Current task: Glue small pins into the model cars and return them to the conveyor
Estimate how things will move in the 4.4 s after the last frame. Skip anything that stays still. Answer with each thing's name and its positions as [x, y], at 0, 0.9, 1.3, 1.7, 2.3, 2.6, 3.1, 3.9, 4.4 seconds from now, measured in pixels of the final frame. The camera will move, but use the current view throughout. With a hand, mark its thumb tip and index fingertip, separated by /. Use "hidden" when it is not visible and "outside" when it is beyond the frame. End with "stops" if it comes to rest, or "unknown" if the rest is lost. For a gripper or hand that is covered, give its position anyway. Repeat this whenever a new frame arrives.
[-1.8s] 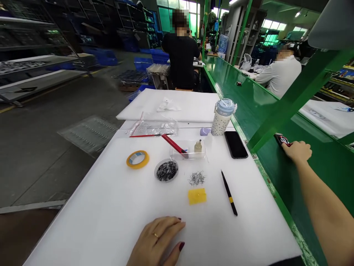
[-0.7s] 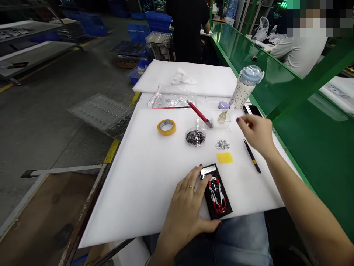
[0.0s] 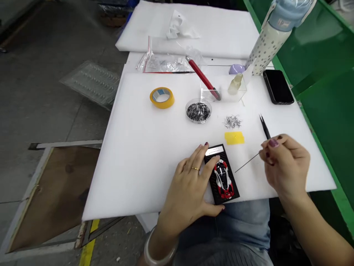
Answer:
red and white model car on black base: [222, 175] [221, 174] [222, 176] [221, 178] [228, 181] [226, 177] [224, 171] [225, 171] [229, 175]
black tweezers with yellow band: [265, 129] [265, 129] [265, 129] [265, 129] [306, 88] [278, 87] [264, 87] [260, 90] [267, 117]
thin glue needle with black head: [249, 161] [256, 149] [257, 60] [240, 66] stops
tiny black pin: hidden hidden hidden hidden hidden hidden hidden [232, 113] [227, 140]
left hand: [219, 206]/[217, 158] [221, 204]/[217, 158] [218, 202]/[218, 159] [218, 205]/[216, 156] [238, 217]/[218, 160] [211, 176]/[215, 157] [222, 189]/[215, 158] [221, 185]/[215, 159] [223, 189]/[219, 157]
right hand: [268, 136]/[271, 146] [277, 127]/[278, 138] [271, 42]/[269, 60] [260, 126]/[255, 104] [273, 94]/[259, 112] [247, 98]/[248, 105] [239, 100]/[249, 102] [231, 105]/[242, 105] [237, 129]/[244, 133]

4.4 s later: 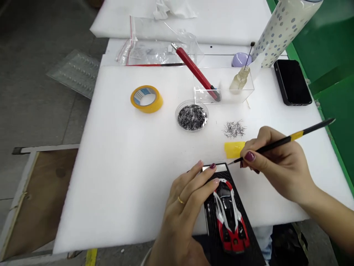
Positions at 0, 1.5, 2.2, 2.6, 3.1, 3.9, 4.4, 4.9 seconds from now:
black tweezers with yellow band: [288, 139] [305, 187] [283, 144] [281, 145] [302, 176] [289, 173] [310, 220] [297, 233]
tiny black pin: [227, 165] [246, 172] [244, 173] [244, 173] [246, 153] [240, 148] [241, 180] [235, 202]
left hand: [221, 236]/[217, 183] outside/[219, 189] outside/[217, 188] outside/[217, 188] outside/[218, 189] outside/[217, 190] outside/[218, 185] [234, 257]/[218, 181]
right hand: [241, 153]/[251, 156] [254, 180]/[271, 188] [244, 163]/[260, 161] [243, 164]/[258, 162] [257, 158]/[276, 168] [246, 156]/[264, 163] [257, 199]/[285, 212] [253, 222]/[280, 230]

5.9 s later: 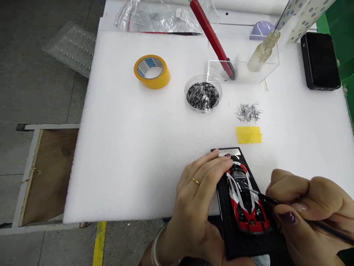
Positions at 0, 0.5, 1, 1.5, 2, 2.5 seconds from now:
red and white model car on black base: [245, 201] [245, 201] [244, 202] [244, 202] [244, 202] [248, 194]
black tweezers with yellow band: [310, 220] [308, 219] [309, 222] [309, 223] [309, 223] [330, 206]
left hand: [237, 205]/[231, 163] [238, 207]/[232, 162] [235, 204]/[233, 162] [236, 204]/[232, 161] [235, 205]/[232, 163] outside/[238, 168]
right hand: [266, 205]/[305, 225] [268, 205]/[307, 225] [271, 204]/[306, 225] [266, 207]/[308, 230] [278, 209]/[309, 229] [326, 229]/[297, 207]

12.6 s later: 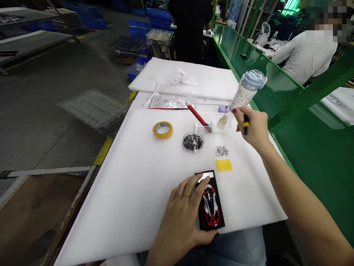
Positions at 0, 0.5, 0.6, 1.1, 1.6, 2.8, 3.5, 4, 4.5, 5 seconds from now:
black tweezers with yellow band: [246, 124] [261, 180] [266, 198] [257, 203] [262, 129] [241, 131] [243, 133] [257, 179] [253, 174] [256, 173]
thin glue needle with black head: [227, 111] [229, 174] [230, 191] [229, 194] [239, 113] [228, 112] stops
tiny black pin: hidden hidden hidden hidden hidden hidden [222, 143] [226, 164] [223, 163] [226, 164]
left hand: [209, 225]/[208, 179] [215, 228]/[205, 178] [216, 229]/[205, 178] [216, 229]/[205, 179] [207, 226]/[207, 181] [213, 238]/[206, 179] [214, 233]/[206, 179] [209, 224]/[206, 181] [209, 226]/[206, 181] [210, 239]/[207, 182]

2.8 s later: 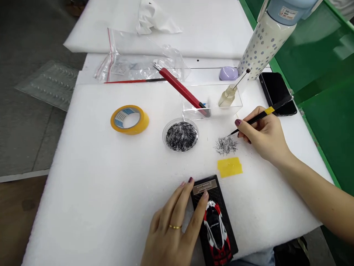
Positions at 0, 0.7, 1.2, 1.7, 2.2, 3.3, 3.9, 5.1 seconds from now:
red and white model car on black base: [215, 223] [215, 224] [215, 220] [215, 219] [217, 216] [216, 245] stops
black tweezers with yellow band: [264, 114] [268, 117] [293, 201] [284, 192] [295, 197] [272, 265] outside [263, 265]
tiny black pin: hidden [228, 135] [235, 168] [231, 166] [236, 171] [220, 228] [217, 230] [217, 229]
left hand: [220, 265]/[206, 195] [220, 257]/[206, 194] [213, 241]/[206, 195] [214, 244]/[206, 195] [216, 256]/[208, 196] outside/[202, 201] outside/[202, 202] outside/[201, 201]
right hand: [231, 120]/[244, 125] [236, 119]/[246, 125] [251, 182]/[263, 188] [244, 174]/[256, 181] [254, 179]/[270, 187] [244, 242]/[269, 263] [232, 247]/[270, 265] [237, 244]/[264, 265]

